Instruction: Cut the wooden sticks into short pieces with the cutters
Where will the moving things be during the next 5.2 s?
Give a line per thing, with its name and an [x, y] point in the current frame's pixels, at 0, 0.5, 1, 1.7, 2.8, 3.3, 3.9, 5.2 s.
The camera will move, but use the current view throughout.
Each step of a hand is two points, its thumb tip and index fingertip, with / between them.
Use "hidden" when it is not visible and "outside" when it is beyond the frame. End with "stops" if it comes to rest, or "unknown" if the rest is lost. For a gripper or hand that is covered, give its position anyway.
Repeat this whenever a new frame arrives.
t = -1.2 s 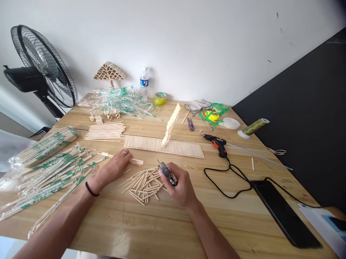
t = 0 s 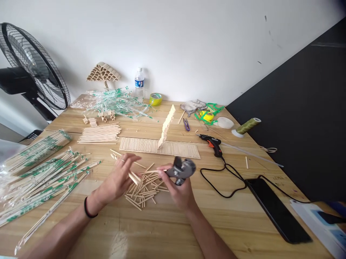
grey and black cutters: [181, 170] [210, 158] [211, 158] [206, 159] [158, 174] [154, 176] [159, 168] [149, 182]
wooden measuring jig with block ends: [126, 169] [121, 168] [126, 170] [128, 172] [129, 178] [128, 181] [126, 167] [111, 176]
long wooden stick: [153, 171] [165, 161] [166, 161] [163, 164] [169, 167] [170, 168] [166, 157] [151, 165]
left hand: [134, 171]/[141, 162] [130, 167]/[129, 162] [134, 169]/[135, 168] [135, 171]/[141, 169] [139, 175]/[137, 179] [140, 177]/[138, 182] [134, 163]/[132, 169] [145, 185]/[152, 174]
right hand: [161, 170]/[158, 170] [186, 155]/[187, 158] [188, 154]/[188, 157] [183, 156]/[183, 158] [162, 178]/[157, 167] [163, 177]/[156, 168] [165, 175]/[165, 174] [152, 186]/[153, 181]

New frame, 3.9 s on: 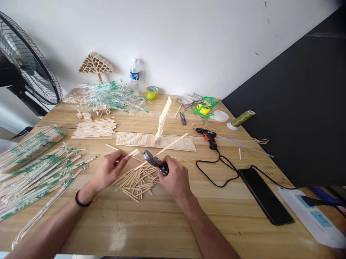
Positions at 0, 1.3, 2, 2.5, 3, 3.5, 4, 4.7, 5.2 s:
grey and black cutters: [155, 162] [146, 176] [146, 177] [145, 174] [154, 163] [173, 158] [179, 156] [176, 157] [179, 162]
wooden measuring jig with block ends: [122, 160] [105, 169] [105, 169] [105, 169] [105, 169] [105, 169] [115, 167] [122, 171] [125, 168]
long wooden stick: [162, 150] [147, 158] [148, 157] [144, 146] [136, 154] [149, 165] [154, 160] [153, 162] [154, 159]
left hand: [130, 157]/[128, 164] [142, 178]/[148, 168] [141, 176]/[146, 168] [140, 172]/[143, 163] [133, 161]/[136, 163] [135, 169]/[140, 175] [130, 162]/[130, 163] [137, 168]/[138, 166] [135, 165]/[134, 165]
right hand: [161, 168]/[162, 167] [149, 179]/[150, 175] [147, 181]/[147, 174] [148, 179]/[150, 175] [150, 169]/[153, 175] [157, 161]/[155, 166] [161, 157]/[159, 160] [158, 159]/[156, 162] [161, 161]/[159, 160]

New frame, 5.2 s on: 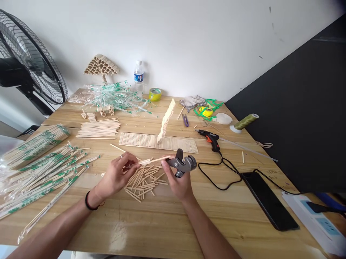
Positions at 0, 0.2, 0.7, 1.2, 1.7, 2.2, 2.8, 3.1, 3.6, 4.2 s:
grey and black cutters: [182, 163] [170, 165] [153, 170] [153, 167] [157, 163] [147, 172] [148, 178] [149, 179] [148, 175] [164, 159]
wooden measuring jig with block ends: [129, 167] [125, 162] [129, 172] [126, 176] [122, 160] [116, 157] stops
long wooden stick: [157, 160] [148, 152] [156, 164] [158, 162] [156, 158] [148, 161] [148, 160] [149, 161] [148, 161] hidden
left hand: [138, 164]/[137, 165] [135, 161]/[132, 161] [139, 170]/[138, 171] [139, 172]/[138, 173] [131, 157]/[129, 158] [139, 176]/[147, 163] [142, 178]/[150, 169] [142, 179]/[149, 172] [143, 177]/[150, 166] [141, 172]/[146, 165]
right hand: [164, 161]/[161, 160] [166, 163]/[162, 156] [161, 173]/[155, 159] [160, 171]/[155, 167] [161, 169]/[162, 171] [152, 180]/[152, 175] [148, 181]/[148, 177] [149, 181]/[149, 178] [151, 179]/[152, 176] [156, 164]/[157, 164]

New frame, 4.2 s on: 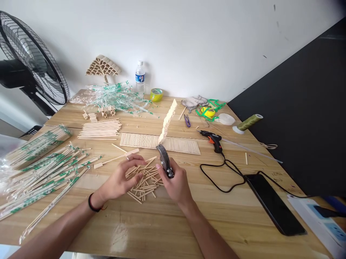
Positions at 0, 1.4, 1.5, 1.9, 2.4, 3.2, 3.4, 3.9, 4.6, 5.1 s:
grey and black cutters: [165, 160] [175, 157] [174, 157] [169, 162] [170, 164] [166, 166] [171, 163] [166, 164] [159, 167] [167, 159]
wooden measuring jig with block ends: [117, 158] [134, 169] [134, 169] [135, 170] [134, 169] [133, 170] [132, 168] [133, 168] [113, 153] [114, 153]
left hand: [142, 173]/[147, 166] [140, 166]/[141, 170] [141, 168]/[142, 172] [143, 170]/[142, 173] [142, 167]/[139, 172] [141, 168]/[140, 172] [140, 167]/[140, 171] [140, 167]/[141, 170] [122, 154]/[125, 151] [121, 153]/[123, 156]
right hand: [157, 165]/[158, 165] [160, 162]/[160, 165] [160, 163]/[160, 165] [157, 166]/[159, 168] [158, 166]/[158, 168] [158, 167]/[157, 169] [161, 165]/[159, 166] [158, 166]/[157, 168] [157, 171]/[161, 177] [162, 163]/[162, 170]

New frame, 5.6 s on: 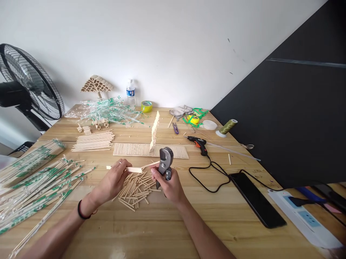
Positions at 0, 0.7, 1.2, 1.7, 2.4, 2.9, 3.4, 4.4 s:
grey and black cutters: [165, 163] [203, 151] [203, 151] [192, 155] [175, 169] [154, 179] [153, 177] [149, 182]
wooden measuring jig with block ends: [125, 169] [125, 167] [129, 171] [135, 178] [128, 174] [133, 181] [132, 183] [117, 170]
long wooden stick: [141, 168] [176, 155] [171, 157] [164, 164] [157, 158] [169, 167] [170, 166] [154, 161]
left hand: [128, 169]/[130, 172] [128, 167]/[131, 164] [132, 170]/[135, 170] [140, 179]/[142, 182] [135, 172]/[130, 180] [140, 181]/[141, 184] [139, 182]/[143, 182] [143, 184]/[151, 172]
right hand: [152, 167]/[150, 171] [187, 149]/[186, 152] [186, 152]/[185, 154] [176, 157]/[176, 159] [167, 169]/[166, 166] [158, 179]/[156, 168] [161, 177]/[157, 173] [155, 187]/[153, 181]

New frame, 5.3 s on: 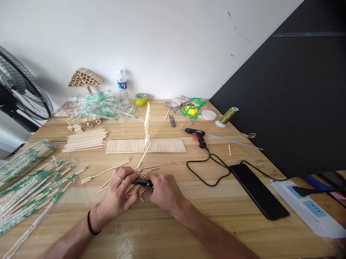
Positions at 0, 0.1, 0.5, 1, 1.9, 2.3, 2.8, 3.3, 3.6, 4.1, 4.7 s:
grey and black cutters: [144, 183] [144, 182] [141, 178] [149, 174] [152, 172] [146, 181] [149, 184] [148, 172] [146, 176] [145, 173] [151, 168]
wooden measuring jig with block ends: [106, 170] [106, 170] [106, 170] [106, 170] [121, 176] [119, 180] [116, 173] [118, 177] [120, 183] [119, 186] [110, 172]
long wooden stick: [142, 160] [141, 159] [123, 148] [149, 167] [150, 161] [148, 164] [142, 162] [142, 167] [148, 172] [148, 168] [147, 163]
left hand: [137, 183]/[141, 177] [137, 183]/[141, 176] [123, 167]/[127, 167] [134, 181]/[139, 181] [130, 174]/[133, 170] [130, 174]/[134, 171] [126, 170]/[127, 171] [126, 175]/[128, 176] [130, 180]/[132, 178] [130, 181]/[132, 179] [121, 165]/[121, 167]
right hand: [146, 186]/[147, 181] [147, 185]/[148, 180] [151, 184]/[150, 177] [154, 178]/[145, 164] [155, 177]/[149, 154] [154, 183]/[143, 158] [156, 180]/[146, 163] [159, 176]/[151, 167] [157, 176]/[149, 167] [158, 175]/[153, 172] [155, 171]/[157, 172]

